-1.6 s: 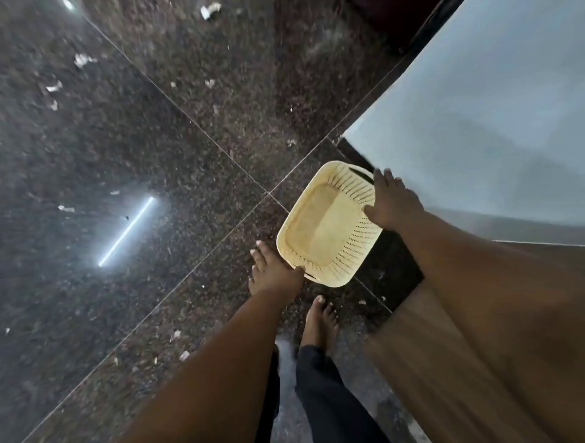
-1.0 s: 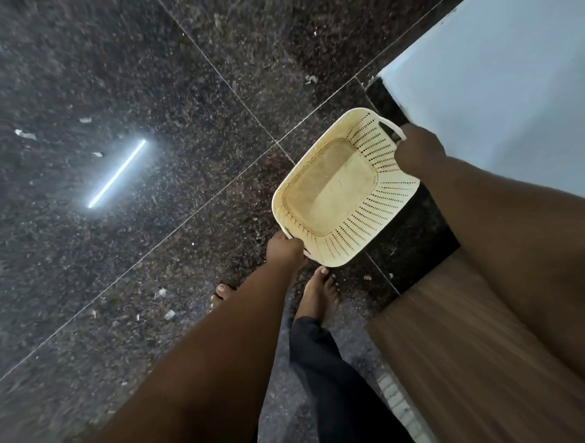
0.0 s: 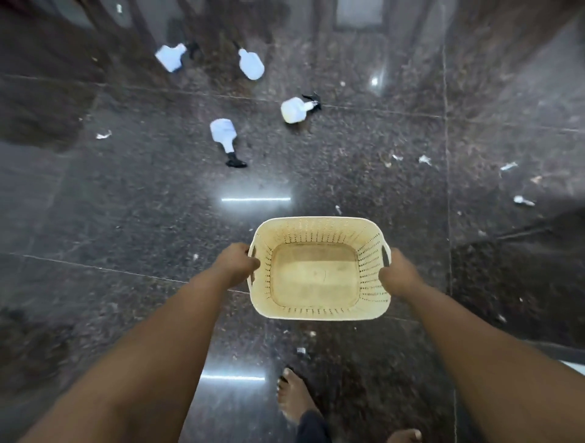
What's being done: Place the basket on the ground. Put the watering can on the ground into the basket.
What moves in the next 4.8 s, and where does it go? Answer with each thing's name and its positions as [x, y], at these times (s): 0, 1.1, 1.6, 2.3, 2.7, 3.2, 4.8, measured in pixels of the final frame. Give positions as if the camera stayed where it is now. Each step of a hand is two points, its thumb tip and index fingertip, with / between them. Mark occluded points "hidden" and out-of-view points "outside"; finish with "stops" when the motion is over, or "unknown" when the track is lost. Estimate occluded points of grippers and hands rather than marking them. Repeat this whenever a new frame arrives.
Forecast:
cream plastic basket: [318, 269] [278, 158] [280, 149] [279, 156] stops
white spray bottle with black trigger: [224, 136] [224, 136] [224, 136] [224, 136] [224, 136] [219, 127] [281, 131]
yellowish white spray bottle with black trigger: [296, 110] [296, 110] [296, 110] [296, 110] [296, 110] [290, 113] [295, 143]
left hand: [254, 264]/[258, 261] [235, 116]/[238, 117] [242, 106]/[252, 110] [217, 137]/[238, 127] [225, 137]/[240, 135] [223, 135]/[232, 137] [278, 134]/[284, 133]
right hand: [385, 271]/[378, 257] [311, 157]/[311, 161] [295, 161]/[294, 159] [308, 107]/[314, 116] [298, 92]/[305, 101] [295, 104]/[297, 106] [292, 138]/[301, 144]

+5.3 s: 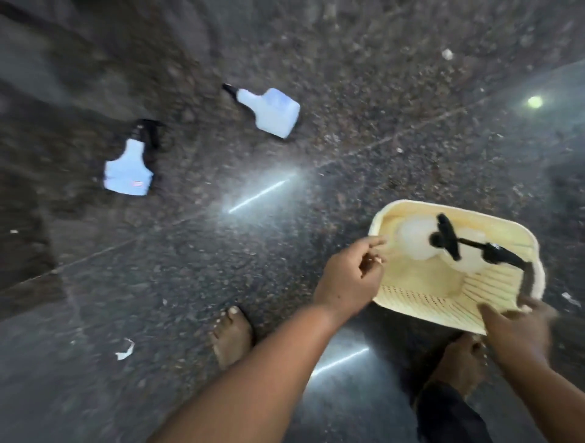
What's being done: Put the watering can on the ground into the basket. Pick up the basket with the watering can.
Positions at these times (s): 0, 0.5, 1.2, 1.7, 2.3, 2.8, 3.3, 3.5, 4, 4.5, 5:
cream plastic basket: [454, 267] [454, 267] [454, 267] [454, 267] [454, 267] [454, 267] [454, 267] [454, 267] [451, 286] outside outside
white spray bottle with black trigger: [424, 237] [424, 237] [424, 237] [424, 237] [424, 237] [424, 237] [424, 237] [424, 237] [454, 260] outside outside
yellowish white spray bottle with black trigger: [471, 251] [471, 251] [471, 251] [471, 251] [471, 251] [471, 251] [471, 251] [471, 251] [506, 278] outside outside
white spray bottle with black trigger: [272, 111] [272, 111] [269, 149] [268, 174] [564, 305] [450, 290] [441, 282] [441, 282] [471, 314] outside outside
white spray bottle with black trigger: [129, 172] [129, 172] [157, 181] [186, 211] [451, 311] [404, 267] [399, 267] [399, 267] [430, 301] outside outside
left hand: [378, 262]/[387, 240] [145, 186]/[121, 161] [157, 175]/[145, 163] [186, 198]/[178, 199] [469, 311]/[450, 289] [416, 269]/[398, 259] [363, 276]/[359, 249] [379, 247]/[348, 225] [384, 270]/[390, 268] outside outside
right hand: [480, 301]/[516, 294] [271, 132]/[277, 114] [244, 148]/[254, 131] [247, 171]/[253, 156] [564, 328]/outside [446, 305]/[443, 285] [483, 306]/[487, 281] [521, 302]/[562, 283] [549, 334]/[534, 321] outside outside

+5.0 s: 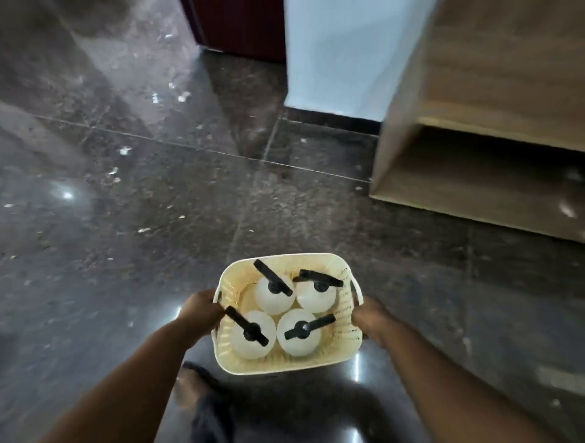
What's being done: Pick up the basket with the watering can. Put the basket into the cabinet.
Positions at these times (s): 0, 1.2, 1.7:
cream plastic basket: [288, 313] [455, 202] [449, 155]
white spray bottle with black trigger: [274, 291] [448, 194] [444, 146]
yellowish white spray bottle with black trigger: [317, 291] [476, 198] [471, 133]
white spray bottle with black trigger: [300, 332] [468, 224] [462, 160]
white spray bottle with black trigger: [253, 334] [442, 222] [435, 163]
left hand: [220, 312]/[230, 311] [415, 198]/[414, 187] [416, 137]/[409, 134]
right hand: [356, 316]/[345, 310] [516, 216]/[503, 212] [503, 144]/[503, 148]

